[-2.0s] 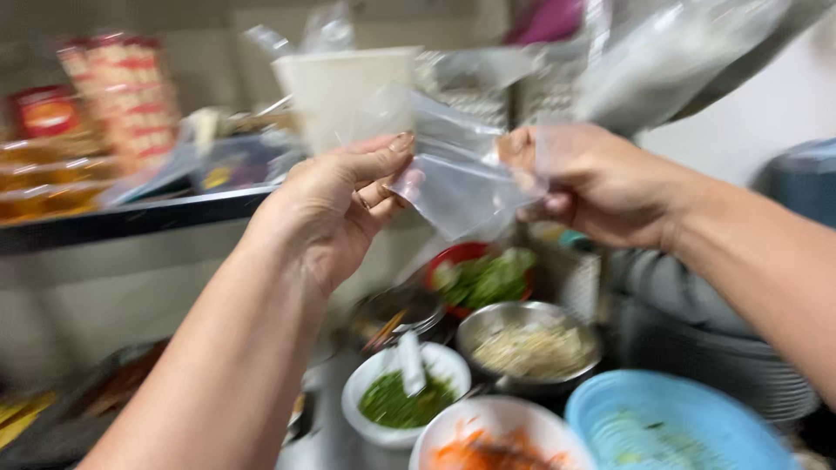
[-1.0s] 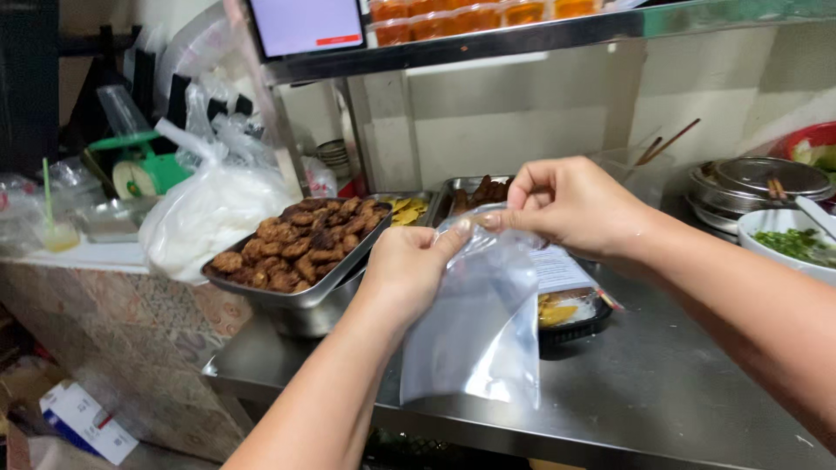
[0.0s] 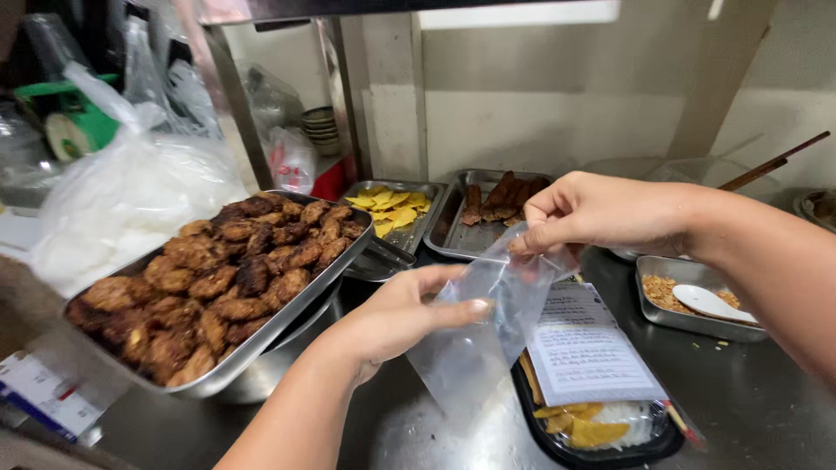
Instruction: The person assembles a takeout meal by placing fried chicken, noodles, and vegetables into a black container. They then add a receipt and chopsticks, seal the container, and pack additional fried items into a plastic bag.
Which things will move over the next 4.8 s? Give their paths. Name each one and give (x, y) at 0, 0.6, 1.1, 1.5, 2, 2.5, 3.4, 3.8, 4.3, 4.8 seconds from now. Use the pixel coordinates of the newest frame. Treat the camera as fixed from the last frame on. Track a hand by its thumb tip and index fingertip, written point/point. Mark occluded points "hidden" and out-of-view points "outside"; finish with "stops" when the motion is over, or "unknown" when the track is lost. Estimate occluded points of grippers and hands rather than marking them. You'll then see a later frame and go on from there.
small clear plastic bag: (481, 320) (470, 289) (490, 309) (498, 357) (474, 329) (455, 276) (454, 270) (457, 269) (453, 262) (444, 257)
metal tongs with black grips: (389, 253) (389, 253) (389, 253) (391, 276) (414, 213) (560, 223) (613, 197) (624, 181) (569, 173) (543, 213)
small fried meat piece: hidden hidden hidden hidden hidden (538, 238) (494, 209) (499, 200) (440, 291) (428, 293)
left hand: (476, 311)/(473, 297) (418, 294)/(450, 298) (431, 321)/(450, 308) (437, 348)/(464, 339) (417, 323)/(442, 320) (401, 285)/(423, 273) (407, 269)/(426, 253) (406, 267)/(426, 252) (403, 272)/(441, 262) (403, 269)/(424, 265)
right hand: (520, 251)/(559, 255) (491, 213)/(510, 221) (494, 197)/(519, 207) (386, 282)/(383, 251) (446, 226)/(453, 220) (576, 239)/(595, 235) (645, 191)/(650, 213) (660, 172)/(642, 185) (600, 170)/(600, 188) (570, 232)/(565, 213)

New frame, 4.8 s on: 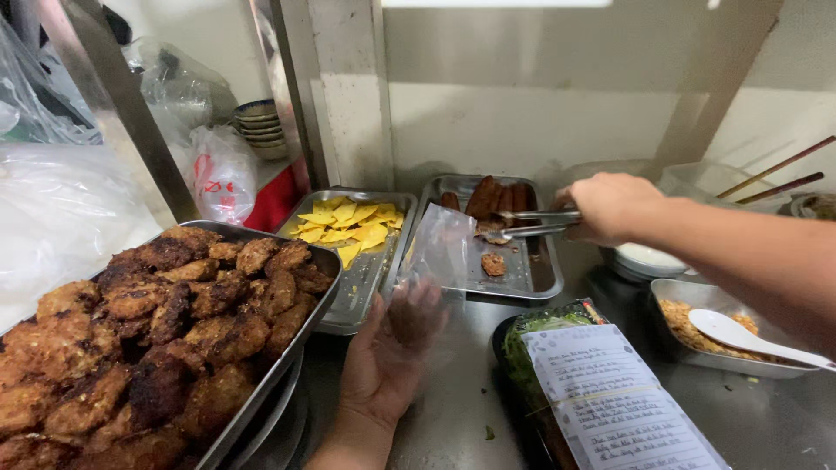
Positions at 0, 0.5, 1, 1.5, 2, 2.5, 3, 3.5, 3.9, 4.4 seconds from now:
small clear plastic bag: (428, 277) (429, 281) (446, 291) (448, 255) (413, 233) (406, 260) (414, 262) (428, 259) stops
metal tongs with black grips: (549, 221) (618, 220) (621, 203) (620, 170) (642, 138) (587, 235) (525, 259) (540, 262) (531, 287) (557, 248)
small fried meat piece: (408, 320) (406, 315) (413, 306) (414, 285) (388, 265) (380, 293) (387, 295) (402, 292) stops
small fried meat piece: (495, 235) (496, 192) (466, 243) (432, 257) (402, 238) (393, 264) (404, 267) (418, 262) stops
small fried meat piece: (492, 265) (492, 265) (492, 265) (492, 265) (492, 265) (492, 265) (492, 265) (492, 265) (486, 275) (483, 231)
left hand: (376, 295)/(403, 288) (378, 288)/(413, 281) (392, 274)/(425, 268) (402, 248)/(429, 243) (376, 236)/(402, 223) (375, 268)/(391, 248) (379, 268)/(401, 257) (396, 270)/(417, 256) stops
right hand: (574, 239)/(565, 215) (639, 211)/(618, 228) (642, 195)/(615, 211) (643, 180)/(615, 168) (686, 139)/(648, 150) (591, 242)/(607, 250) (533, 271)/(557, 281) (544, 281)/(570, 297) (540, 304)/(574, 327) (560, 258)/(556, 268)

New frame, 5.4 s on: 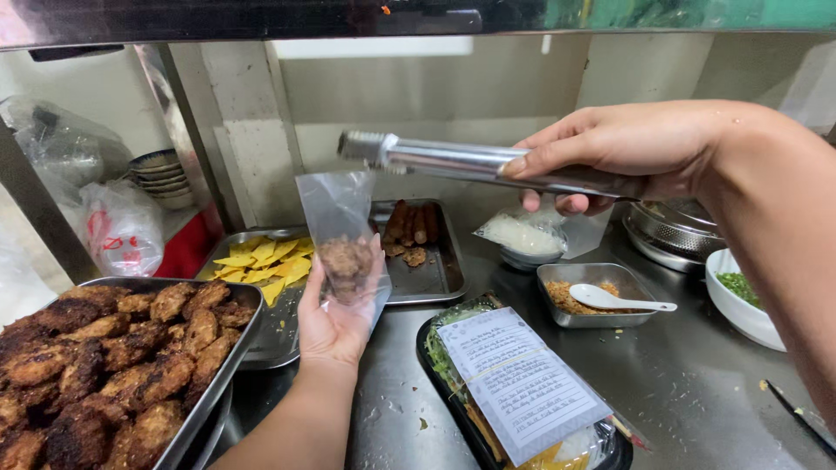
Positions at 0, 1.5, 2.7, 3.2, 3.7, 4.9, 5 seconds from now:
small clear plastic bag: (344, 245) (434, 245) (425, 260) (461, 260) (480, 269) (500, 250) (486, 245)
metal tongs with black grips: (490, 164) hidden hidden hidden (494, 302) stops
small fried meat piece: (345, 283) (428, 296) (421, 291) (443, 291) (460, 299) hidden hidden
small fried meat piece: (355, 261) (437, 278) (439, 278) (472, 280) (494, 287) hidden hidden
left hand: (316, 257)/(344, 239) (386, 211)/(392, 203) (375, 232)/(380, 208) (427, 221)/(420, 222) (431, 224)/(446, 214) (510, 194)/(503, 185) (499, 194)/(492, 190)
right hand: (513, 169)/(508, 187) (458, 191)/(437, 203) (438, 199)/(427, 186) (485, 221)/(495, 219) (517, 219)/(489, 205) (514, 193)/(506, 186) (522, 196)/(505, 184)

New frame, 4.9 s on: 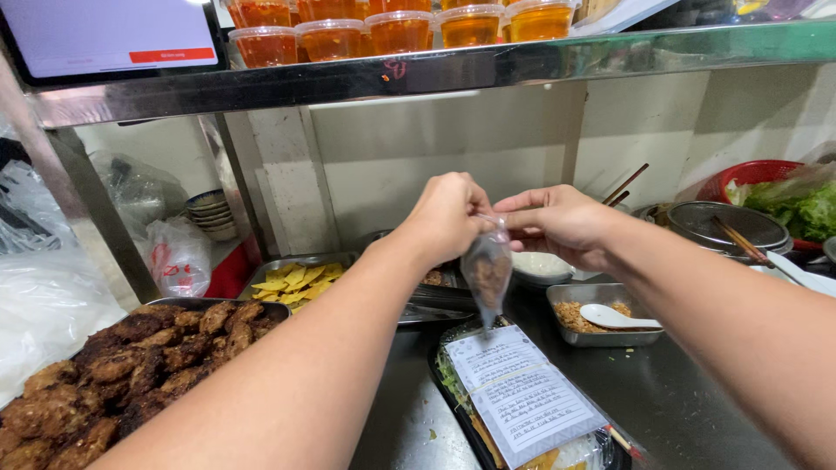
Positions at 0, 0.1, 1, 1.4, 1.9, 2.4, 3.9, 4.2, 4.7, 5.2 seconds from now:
small clear plastic bag: (487, 272) (474, 267) (511, 293) (594, 309) (698, 304) (719, 280) (756, 200) (777, 205) outside (774, 286)
left hand: (493, 222)/(486, 215) (484, 222)/(478, 220) (501, 256)/(500, 251) (581, 268)/(575, 266) (693, 260)/(677, 256) (718, 236)/(699, 236) (756, 159)/(742, 155) (780, 159)/(764, 154) (828, 157)/(816, 148) (766, 233)/(756, 218)
right hand: (497, 221)/(493, 215) (503, 224)/(491, 213) (525, 251)/(529, 225) (612, 260)/(627, 239) outside outside outside outside outside outside

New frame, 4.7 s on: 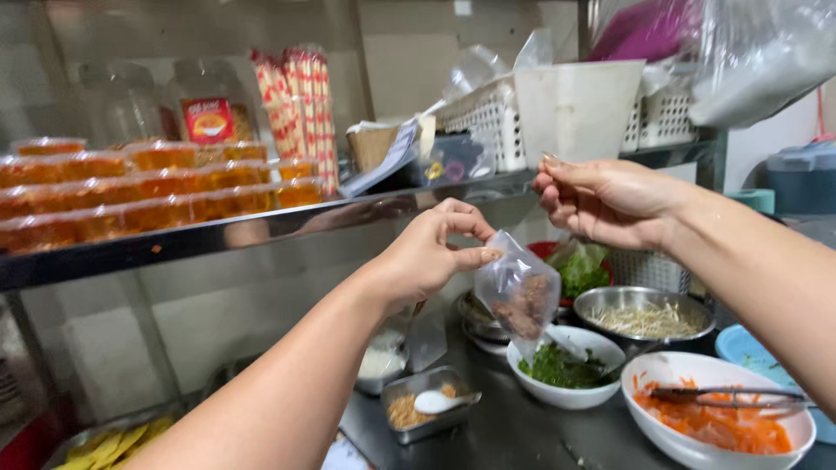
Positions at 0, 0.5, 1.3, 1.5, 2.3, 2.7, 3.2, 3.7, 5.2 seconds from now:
small clear plastic bag: (519, 294) (495, 351) (508, 321) (512, 313) (494, 280) (510, 261) (461, 388) (481, 394) (592, 298)
thin yellow rubber band: hidden hidden hidden hidden hidden (574, 40) hidden hidden (545, 274)
left hand: (495, 261)/(492, 254) (481, 315)/(477, 303) (500, 287)/(496, 276) (504, 282)/(501, 272) (487, 250)/(487, 242) (497, 232)/(491, 224) (449, 354)/(454, 349) (463, 357)/(464, 354) (530, 253)/(533, 263)
right hand: (550, 169)/(540, 186) (574, 176)/(551, 173) (592, 109)/(592, 113) (593, 107)/(592, 109) (579, 87)/(587, 93) (580, 23)/(578, 42) (451, 355)/(440, 353) (445, 352)/(442, 349) (528, 281)/(534, 330)

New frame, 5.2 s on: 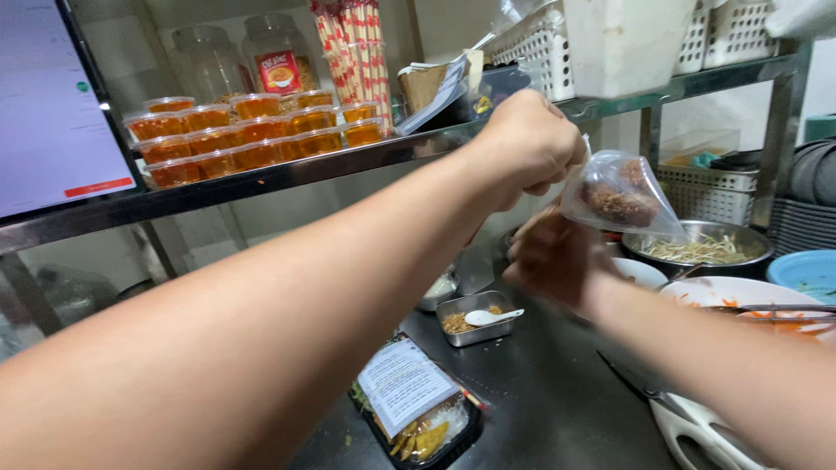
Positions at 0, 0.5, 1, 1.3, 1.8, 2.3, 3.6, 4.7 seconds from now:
small clear plastic bag: (619, 196) (553, 258) (534, 278) (530, 300) (528, 330) (522, 343) (521, 355) (572, 347)
thin yellow rubber band: (575, 176) (535, 213) (523, 245) (520, 261) (516, 304) (505, 327) (513, 332) (558, 313)
left hand: (562, 159)/(564, 167) (523, 230)/(515, 232) (513, 239)/(510, 244) (513, 253)/(517, 252) (501, 285)/(500, 290) (497, 299)/(506, 303) (501, 334)/(506, 336) (544, 312)/(539, 310)
right hand: (558, 184)/(562, 227) (538, 190)/(544, 209) (541, 242)/(515, 259) (524, 271)/(518, 285) (516, 327)/(496, 304) (506, 354)/(505, 326) (509, 341)/(512, 341) (579, 291)/(566, 298)

